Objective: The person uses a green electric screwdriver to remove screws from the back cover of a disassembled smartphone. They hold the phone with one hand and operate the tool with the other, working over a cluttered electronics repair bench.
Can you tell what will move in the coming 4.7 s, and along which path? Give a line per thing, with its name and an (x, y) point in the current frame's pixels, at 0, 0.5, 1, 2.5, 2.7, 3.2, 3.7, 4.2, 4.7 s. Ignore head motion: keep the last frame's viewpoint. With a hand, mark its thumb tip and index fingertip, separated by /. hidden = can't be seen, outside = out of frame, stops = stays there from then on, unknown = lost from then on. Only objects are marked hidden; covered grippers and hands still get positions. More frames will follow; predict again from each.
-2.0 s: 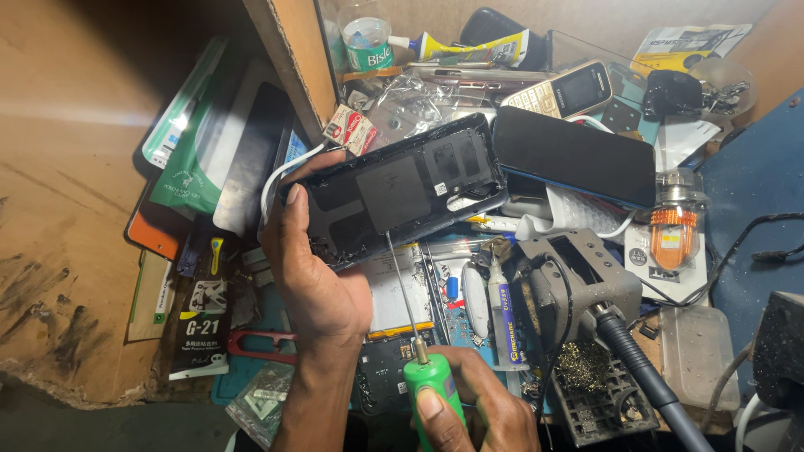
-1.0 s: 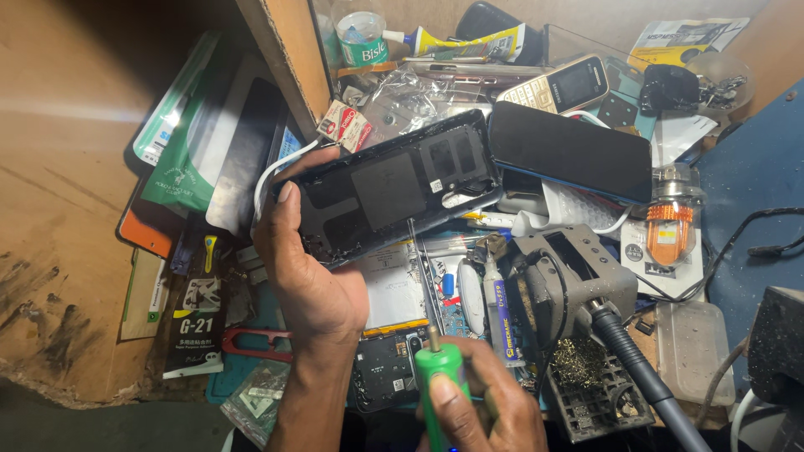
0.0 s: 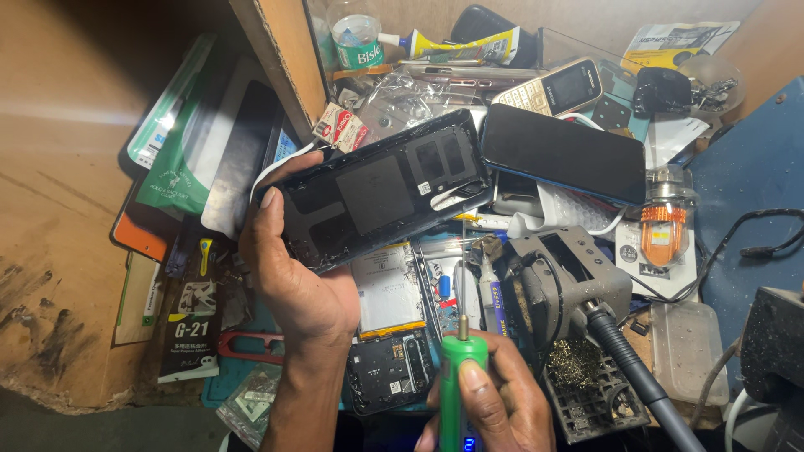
black phone back cover: (378, 192) (379, 189) (377, 190) (397, 190) (390, 188) (399, 200) (412, 213) (418, 218) (421, 215)
green electric screwdriver: (465, 379) (421, 400) (412, 405) (406, 409) (406, 409) (403, 412) (403, 414) (404, 412) (409, 408)
left hand: (263, 195)/(311, 157) (263, 194)/(312, 156) (269, 191)/(318, 159) (273, 189)/(331, 157) (254, 187)/(320, 157) (244, 188)/(325, 164) (237, 193)/(332, 177) (241, 193)/(340, 184) (246, 193)/(340, 177)
right hand: (475, 364)/(450, 348) (422, 395)/(416, 366) (402, 401)/(404, 370) (393, 411)/(397, 375) (394, 410)/(397, 377) (391, 414)/(395, 381) (392, 419)/(395, 380) (394, 413)/(395, 380) (399, 407)/(402, 372)

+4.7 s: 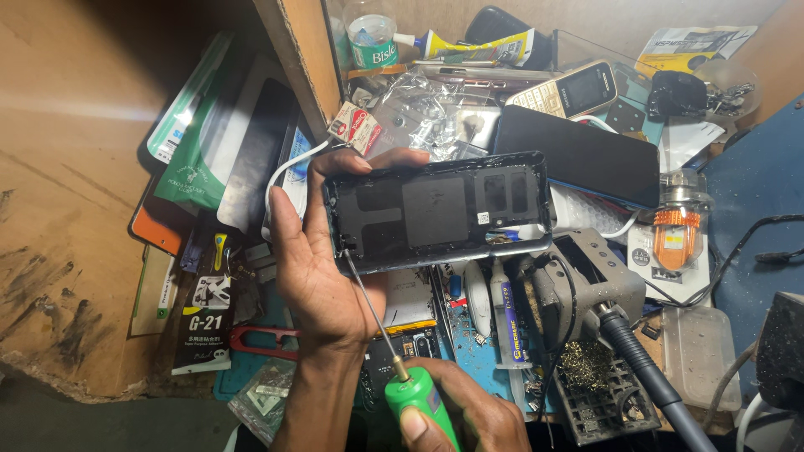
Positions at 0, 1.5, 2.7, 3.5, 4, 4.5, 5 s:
black phone back cover: (437, 212) (424, 206) (431, 210) (427, 241) (426, 241) (451, 255) (460, 256)
left hand: (265, 187)/(358, 173) (255, 192)/(343, 170) (267, 192)/(355, 178) (359, 238)/(382, 235) (357, 233)/(380, 234) (365, 232)/(397, 228) (373, 234)/(405, 231)
right hand: (409, 404)/(411, 369) (405, 409)/(410, 366) (409, 407)/(412, 366) (403, 402)/(400, 349) (407, 408)/(405, 350) stops

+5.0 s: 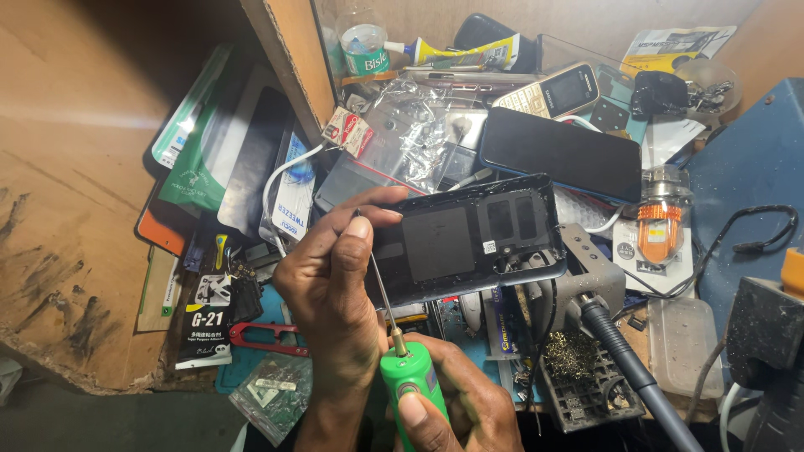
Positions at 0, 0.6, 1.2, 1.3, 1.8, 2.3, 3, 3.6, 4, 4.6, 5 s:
black phone back cover: (443, 246) (405, 233) (473, 293) (477, 298) (474, 307) (471, 301) (385, 166) (298, 149) (291, 141) stops
green electric screwdriver: (411, 387) (433, 386) (449, 380) (448, 380) (442, 389) (443, 388) (438, 374) (438, 376) (433, 382) stops
left hand: (361, 226)/(392, 224) (285, 217)/(339, 208) (366, 236)/(393, 265) (320, 227)/(356, 267) (338, 200)/(402, 191) (406, 227)/(425, 239) (357, 209)/(376, 165) (247, 190)/(321, 121) (241, 182)/(314, 116) stops
right hand: (406, 397)/(403, 346) (436, 402)/(429, 343) (444, 399)/(447, 318) (438, 395)/(449, 321) (430, 399)/(438, 323) (433, 396)/(442, 326) (430, 372)/(429, 313) (427, 376)/(422, 338) (418, 386)/(420, 341) (413, 392)/(416, 343) (415, 393)/(419, 341)

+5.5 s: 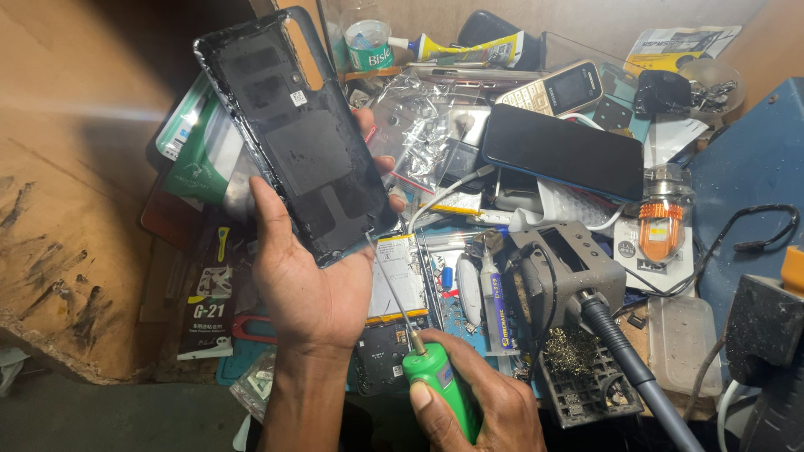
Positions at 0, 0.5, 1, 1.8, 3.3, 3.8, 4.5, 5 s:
black phone back cover: (295, 137) (324, 140) (312, 140) (312, 138) (320, 139) (322, 143) (333, 142) (341, 144)
green electric screwdriver: (435, 382) (448, 373) (450, 372) (439, 377) (441, 380) (434, 385) (447, 376) (447, 374)
left hand: (249, 174)/(320, 111) (271, 174)/(346, 117) (260, 177)/(335, 115) (261, 178)/(339, 114) (268, 177)/(350, 121) (265, 179)/(348, 118) (277, 179)/(360, 119) (286, 179)/(368, 124)
right hand: (421, 384)/(426, 338) (432, 371)/(435, 328) (433, 373)/(437, 334) (423, 380)/(429, 333) (425, 386)/(431, 338) (418, 390)/(426, 337) (431, 377)/(435, 333) (429, 377)/(434, 330)

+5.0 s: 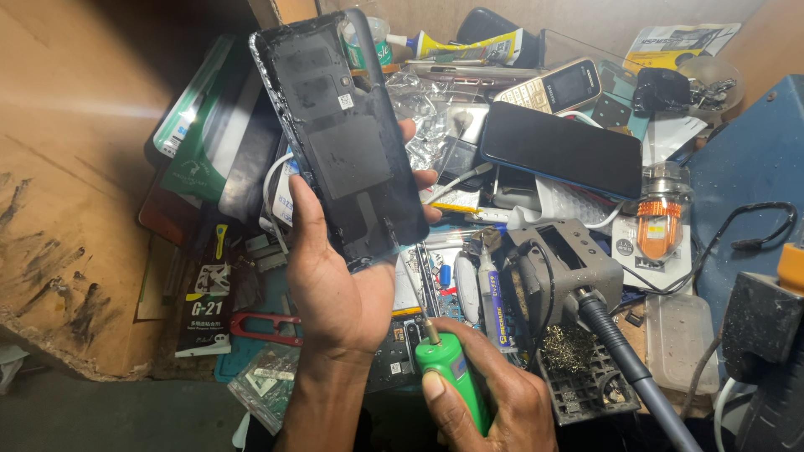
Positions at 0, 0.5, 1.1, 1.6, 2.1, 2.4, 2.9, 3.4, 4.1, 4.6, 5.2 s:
black phone back cover: (340, 141) (363, 144) (393, 148) (384, 147) (369, 144) (355, 144) (382, 158) (416, 177) (401, 181) stops
green electric screwdriver: (447, 372) (450, 370) (454, 371) (453, 372) (449, 373) (446, 372) (457, 366) (466, 364) (452, 366) stops
left hand: (285, 176)/(367, 122) (313, 180)/(398, 136) (336, 181)/(420, 143) (329, 180)/(414, 139) (317, 179)/(400, 138) (300, 179)/(382, 128) (394, 189)/(402, 168) (444, 214)/(460, 216) (421, 205)/(438, 208) (408, 202)/(426, 208) (384, 191)/(407, 190)
right hand: (429, 374)/(434, 328) (433, 372)/(439, 327) (440, 372)/(446, 323) (438, 374)/(444, 325) (431, 376)/(438, 327) (427, 376)/(435, 328) (443, 371)/(449, 314) (455, 367)/(460, 312) (441, 374)/(447, 319) (461, 372)/(423, 323) (471, 365)/(425, 323)

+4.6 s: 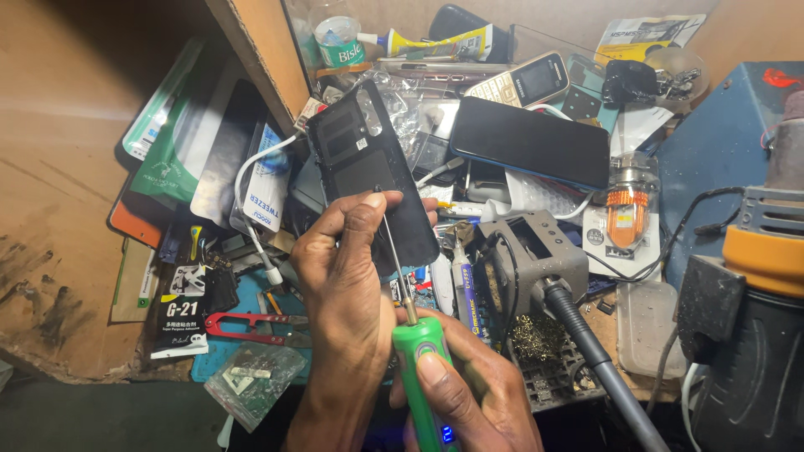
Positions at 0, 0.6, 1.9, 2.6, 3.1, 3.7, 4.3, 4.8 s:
black phone back cover: (371, 180) (370, 182) (391, 182) (425, 198) (436, 221) (336, 183) (340, 183) (304, 169)
green electric screwdriver: (425, 360) (426, 361) (424, 378) (440, 367) (446, 366) (441, 364) (426, 365) (431, 362)
left hand: (375, 197)/(396, 202) (353, 187)/(376, 185) (345, 172)/(396, 176) (390, 202)/(418, 248) (285, 178)/(288, 133) (264, 183)/(351, 132) (337, 185)/(341, 146) (298, 187)/(311, 177)
right hand: (431, 363)/(399, 317) (439, 356)/(401, 317) (414, 395)/(416, 325) (428, 387)/(433, 303) (434, 383)/(439, 304) (433, 369)/(430, 302) (422, 366)/(417, 307) (424, 361)/(421, 305)

